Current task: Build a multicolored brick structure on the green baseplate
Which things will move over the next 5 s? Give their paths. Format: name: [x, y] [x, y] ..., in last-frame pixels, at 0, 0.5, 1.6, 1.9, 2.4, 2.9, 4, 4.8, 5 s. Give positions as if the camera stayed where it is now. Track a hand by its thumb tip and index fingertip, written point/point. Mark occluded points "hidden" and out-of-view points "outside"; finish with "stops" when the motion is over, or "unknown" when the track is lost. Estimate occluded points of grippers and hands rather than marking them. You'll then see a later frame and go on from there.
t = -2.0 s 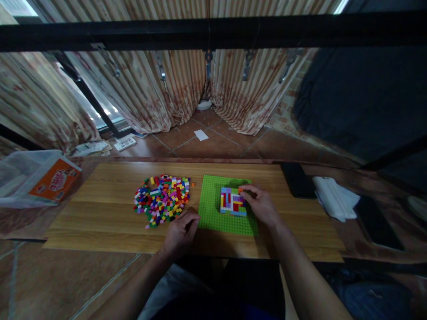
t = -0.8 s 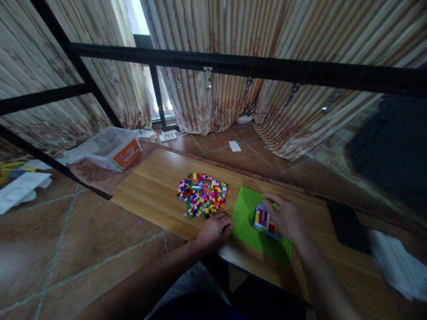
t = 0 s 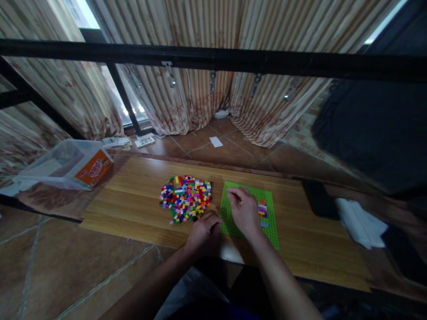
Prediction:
orange brick: [229, 191] [273, 197] [265, 199] [265, 200] [266, 200] hidden [265, 203] stops
small purple brick: hidden hidden hidden hidden hidden hidden [212, 197] [214, 215] [214, 218]
left hand: [219, 225]/[223, 228] [221, 223]/[223, 226] [220, 223]/[223, 227] [221, 223]/[223, 227] [221, 223]/[223, 227] [221, 225]/[223, 229] [219, 228]/[222, 232] [215, 219]/[214, 228] [215, 219]/[214, 230]
right hand: [230, 193]/[224, 192] [276, 203]/[270, 198] [267, 198]/[268, 189] [268, 199]/[267, 191] [267, 200]/[265, 194] [257, 195]/[252, 190] [215, 198]/[210, 198] [217, 220]/[210, 215] [217, 221]/[211, 216]

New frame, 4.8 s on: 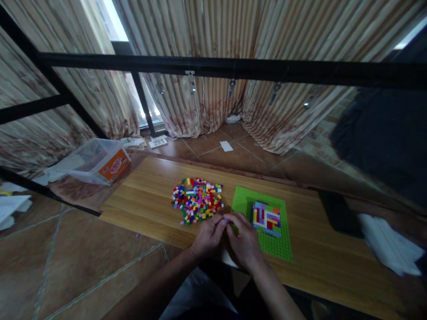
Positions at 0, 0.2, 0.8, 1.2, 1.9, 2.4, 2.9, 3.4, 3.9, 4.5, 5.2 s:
small purple brick: [224, 219] [224, 221] [287, 218] [279, 213] [278, 214] hidden hidden hidden hidden hidden hidden
magenta brick: hidden hidden hidden hidden hidden hidden hidden hidden [210, 198] [212, 198] [270, 234]
magenta brick: hidden hidden hidden hidden hidden hidden hidden hidden hidden [199, 196] [210, 204]
left hand: [225, 222]/[224, 231] [225, 223]/[223, 233] [228, 225]/[227, 228] [228, 225]/[228, 228] [229, 225]/[230, 231] [228, 224]/[229, 231] [229, 227]/[230, 230] [216, 221]/[215, 221] [215, 221]/[217, 223] [200, 202]/[199, 200] [212, 206]/[212, 206]
right hand: [228, 223]/[221, 218] [228, 225]/[221, 219] [292, 221]/[288, 218] [280, 214]/[278, 213] [281, 216]/[276, 214] [298, 224]/[296, 217] [243, 238]/[236, 231] [225, 224]/[219, 220] [210, 197]/[207, 195] [213, 198]/[211, 198] [275, 237]/[268, 233]

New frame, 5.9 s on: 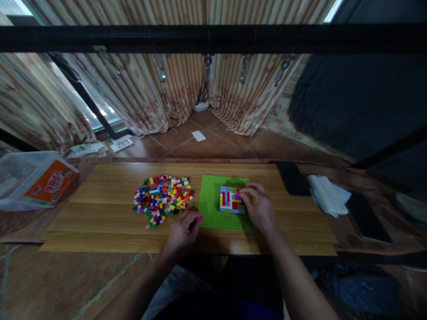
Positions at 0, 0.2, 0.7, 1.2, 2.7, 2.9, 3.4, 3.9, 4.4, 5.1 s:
magenta brick: [199, 219] [200, 218] [200, 218] [208, 215] [234, 194] [236, 193] [238, 193] [237, 194] stops
left hand: [200, 221]/[202, 221] [200, 220]/[203, 221] [200, 220]/[203, 221] [209, 216]/[213, 217] [232, 201]/[234, 199] [233, 197]/[234, 196] [238, 197]/[237, 199] [237, 197]/[237, 200] [239, 198]/[237, 201] [204, 231]/[211, 221]
right hand: [242, 193]/[239, 194] [240, 192]/[238, 194] [239, 192]/[240, 192] [236, 189]/[237, 189] [241, 191]/[239, 191] [254, 189]/[245, 190] [253, 190]/[246, 191] [247, 192]/[243, 192] [242, 193]/[241, 192] [258, 193]/[252, 194]

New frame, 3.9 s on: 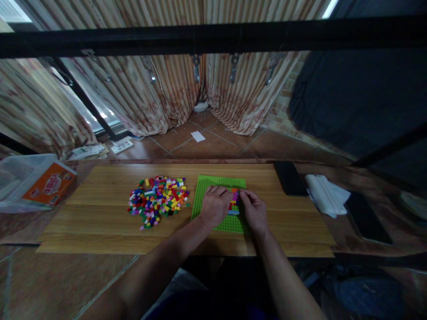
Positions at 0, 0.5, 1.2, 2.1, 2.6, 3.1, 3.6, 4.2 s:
yellow brick: hidden hidden hidden [177, 203] [176, 206] [187, 204] [239, 200] [237, 200]
left hand: [232, 197]/[232, 201] [233, 199]/[232, 202] [198, 232]/[205, 222] [153, 226]/[154, 218] stops
right hand: [242, 193]/[238, 192] [237, 193]/[236, 192] [252, 194]/[247, 194] [180, 204]/[176, 203] [177, 207]/[174, 207] [191, 208]/[188, 205] [242, 202]/[242, 200] [238, 198]/[241, 199]

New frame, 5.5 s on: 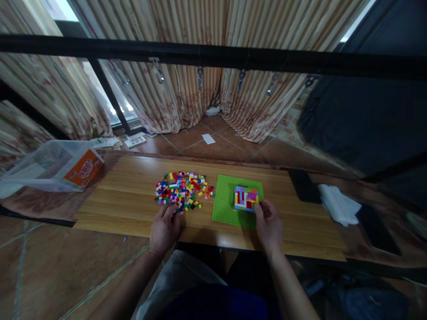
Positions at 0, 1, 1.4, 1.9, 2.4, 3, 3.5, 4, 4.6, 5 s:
green baseplate with brick structure: [239, 201] [244, 197] [232, 191] [220, 191] [241, 194] [232, 207] [227, 204] [230, 203] stops
magenta brick: [253, 196] hidden hidden hidden [248, 179] hidden hidden hidden [235, 186] [235, 186]
magenta brick: [250, 196] hidden hidden hidden [246, 182] hidden hidden hidden [234, 189] [234, 189]
yellow brick: [257, 201] hidden hidden hidden hidden hidden hidden hidden [241, 187] [241, 187]
right hand: [258, 205]/[261, 200] [241, 200]/[254, 183] [227, 195]/[239, 178] [217, 194]/[227, 176] [243, 198]/[251, 177] [234, 205]/[235, 184] [229, 203]/[230, 184] [232, 202]/[239, 183] [264, 213]/[268, 204] [263, 213]/[264, 207]

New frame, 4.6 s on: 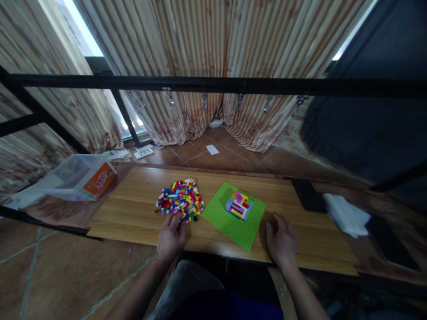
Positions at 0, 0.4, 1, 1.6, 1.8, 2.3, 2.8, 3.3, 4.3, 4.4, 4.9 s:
small dark brick: hidden hidden hidden hidden hidden hidden hidden [208, 200] [237, 197] [238, 197] [251, 194]
left hand: [184, 221]/[185, 215] [184, 221]/[184, 216] [184, 222]/[183, 216] [185, 221]/[186, 214] [185, 221]/[187, 214] [193, 223]/[197, 214] [195, 216]/[197, 215] [206, 199]/[208, 199] [239, 196]/[239, 200] [239, 196]/[240, 200] [234, 202]/[233, 191]
right hand: [268, 223]/[272, 214] [268, 223]/[269, 217] [267, 225]/[267, 216] [266, 224]/[266, 215] [267, 223]/[267, 214] [268, 219]/[267, 211] [247, 205]/[245, 194] [245, 203]/[244, 194] [239, 202]/[236, 195] [240, 201]/[236, 196] [254, 195]/[251, 193]

